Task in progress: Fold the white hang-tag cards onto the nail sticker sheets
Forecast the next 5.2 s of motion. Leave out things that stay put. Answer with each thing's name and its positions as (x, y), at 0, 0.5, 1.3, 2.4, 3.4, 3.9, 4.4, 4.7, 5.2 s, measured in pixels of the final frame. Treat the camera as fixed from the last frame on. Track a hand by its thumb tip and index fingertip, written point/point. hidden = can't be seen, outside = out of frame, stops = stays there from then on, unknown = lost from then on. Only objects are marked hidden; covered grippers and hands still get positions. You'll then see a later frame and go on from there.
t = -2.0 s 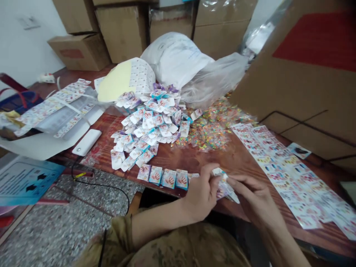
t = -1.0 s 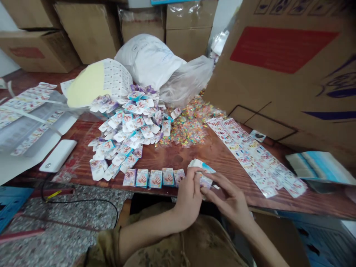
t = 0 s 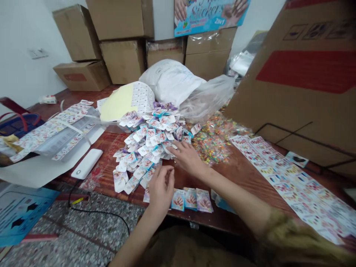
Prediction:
small nail sticker box: (170, 149) (186, 165) (203, 170) (225, 173) (212, 174) (212, 171) (217, 186) (204, 173) (199, 167)
nail sticker strip: hidden (306, 187) (306, 198) (343, 212) (279, 180) (296, 166) (244, 177) hidden hidden
left hand: (170, 172)/(173, 170) (194, 167)/(191, 156) (234, 174)/(220, 174) (267, 179)/(253, 178) (241, 182)/(231, 179) (236, 177)/(221, 169) (223, 190)/(220, 177) (212, 176)/(207, 164) (210, 171)/(201, 163)
right hand: (175, 154)/(168, 150) (233, 156)/(231, 148) (277, 167)/(278, 173) (273, 168)/(260, 171) (256, 177)/(244, 170) (267, 168)/(256, 164) (234, 181)/(225, 175) (219, 149)/(216, 149) (225, 144)/(223, 149)

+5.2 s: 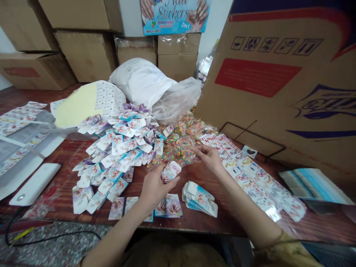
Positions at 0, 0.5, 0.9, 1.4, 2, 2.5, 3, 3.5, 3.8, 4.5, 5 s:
small nail sticker box: (171, 171) (177, 177) (174, 178) (176, 185) (171, 185) (177, 187) (175, 188) (176, 190) (180, 193) (182, 211) (131, 231)
small clear packet of colorful candy: (192, 151) (182, 165) hidden hidden hidden hidden hidden hidden hidden hidden hidden
left hand: (178, 176)/(171, 168) (184, 180)/(176, 167) (180, 177)/(175, 167) (171, 175)/(176, 177) (166, 172)/(167, 165) (170, 178)/(175, 175) (171, 176)/(168, 168) (172, 178)/(172, 170) (176, 179)/(176, 171) (180, 211)/(185, 201) (131, 217)/(136, 215)
right hand: (192, 146)/(192, 151) (181, 170)/(178, 171) (184, 172)/(174, 162) (177, 176)/(174, 166) (177, 187)/(170, 174) (183, 178)/(177, 170) (181, 183)/(178, 180) (181, 182)/(182, 180) (185, 185)/(185, 185) (186, 205)/(184, 199) (153, 209)/(150, 207)

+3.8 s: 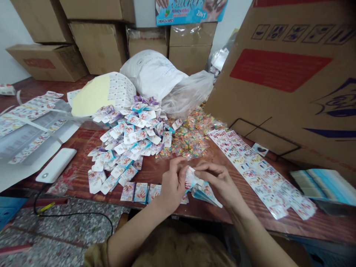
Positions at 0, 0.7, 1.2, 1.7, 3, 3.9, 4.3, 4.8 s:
small nail sticker box: (191, 178) (192, 194) (147, 206) (138, 191) hidden (141, 190) stops
small nail sticker box: hidden hidden hidden (155, 144) (181, 158) (202, 158) (204, 165) (186, 162)
nail sticker strip: hidden hidden hidden hidden (255, 177) (249, 166) (231, 163) (200, 180)
left hand: (185, 167)/(185, 160) (189, 194)/(194, 187) (142, 198)/(146, 197) (139, 184)/(142, 185) (200, 164)/(195, 168) (230, 170)/(219, 158) (227, 168)/(212, 165) (208, 165)/(194, 163)
right hand: (195, 173)/(194, 173) (194, 191)/(192, 186) (163, 192)/(160, 191) (155, 145)/(157, 146) (239, 163)/(247, 155) (260, 154)/(265, 153) (230, 168)/(232, 148) (209, 174)/(205, 157)

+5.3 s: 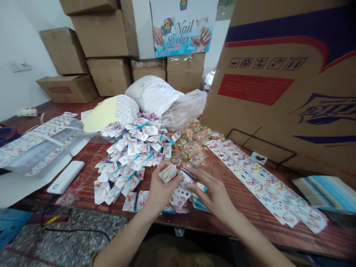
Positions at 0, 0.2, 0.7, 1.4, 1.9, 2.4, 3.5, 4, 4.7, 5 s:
small nail sticker box: (168, 173) (167, 177) (163, 173) (179, 186) (170, 175) (175, 176) (175, 179) (177, 182) (179, 183) (179, 185)
nail sticker strip: (182, 190) (183, 179) (182, 178) (183, 180) hidden hidden hidden hidden hidden hidden
small clear packet of colorful candy: hidden hidden hidden hidden (186, 164) (183, 168) (181, 172) hidden hidden hidden
left hand: (185, 176)/(175, 173) (184, 179)/(174, 177) (176, 173)/(171, 173) (178, 193)/(175, 185) (174, 180)/(168, 172) (180, 181)/(172, 176) (186, 184)/(177, 180) (188, 186)/(179, 182) (174, 175)/(174, 173) (174, 176)/(173, 173)
right hand: (189, 183)/(185, 172) (186, 181)/(182, 177) (186, 182)/(181, 177) (187, 182)/(181, 179) (187, 166)/(186, 161) (184, 169)/(182, 166) (183, 178)/(179, 167) (183, 178)/(182, 180) (184, 181)/(179, 178) (183, 178)/(181, 176)

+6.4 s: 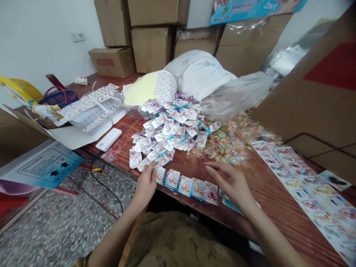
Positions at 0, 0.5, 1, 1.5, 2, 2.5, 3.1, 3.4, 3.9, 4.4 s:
small nail sticker box: hidden (172, 143) (189, 148) (217, 158) (243, 171) (255, 200) (276, 262) (277, 248) (225, 167) (197, 152)
nail sticker strip: hidden hidden hidden (327, 201) (326, 202) outside hidden outside (252, 182) (215, 160)
left hand: (155, 169)/(158, 162) (158, 170)/(159, 165) (186, 167)/(173, 147) (234, 166)/(221, 152) (272, 184)/(248, 170) (293, 222)/(264, 203) outside outside/(307, 259) (252, 181)/(237, 173) (211, 161)/(206, 156)
right hand: (208, 168)/(204, 166) (173, 146)/(173, 144) (195, 148)/(192, 151) (295, 182)/(308, 179) (296, 180)/(302, 178) outside/(342, 184) unknown

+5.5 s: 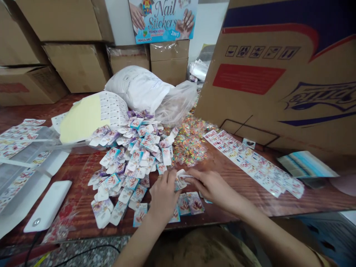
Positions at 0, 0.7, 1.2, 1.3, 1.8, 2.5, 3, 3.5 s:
small nail sticker box: (180, 180) (188, 174) (190, 177) (190, 178) (191, 176) (194, 174) (196, 177) (199, 180)
small clear packet of colorful candy: hidden (198, 159) (198, 159) (198, 159) (204, 156) (221, 163) (218, 168) hidden
left hand: (177, 187)/(177, 172) (196, 177)/(185, 167) (197, 179)/(186, 169) (198, 179)/(186, 170) (198, 179)/(187, 170) (200, 178)/(191, 168) (202, 179)/(195, 168) (207, 180)/(197, 169)
right hand: (188, 179)/(185, 180) (201, 156)/(198, 158) (193, 160)/(190, 157) (191, 160)/(191, 160) (199, 158)/(200, 158) (209, 162)/(207, 159) (208, 169)/(206, 166) (207, 174)/(200, 172)

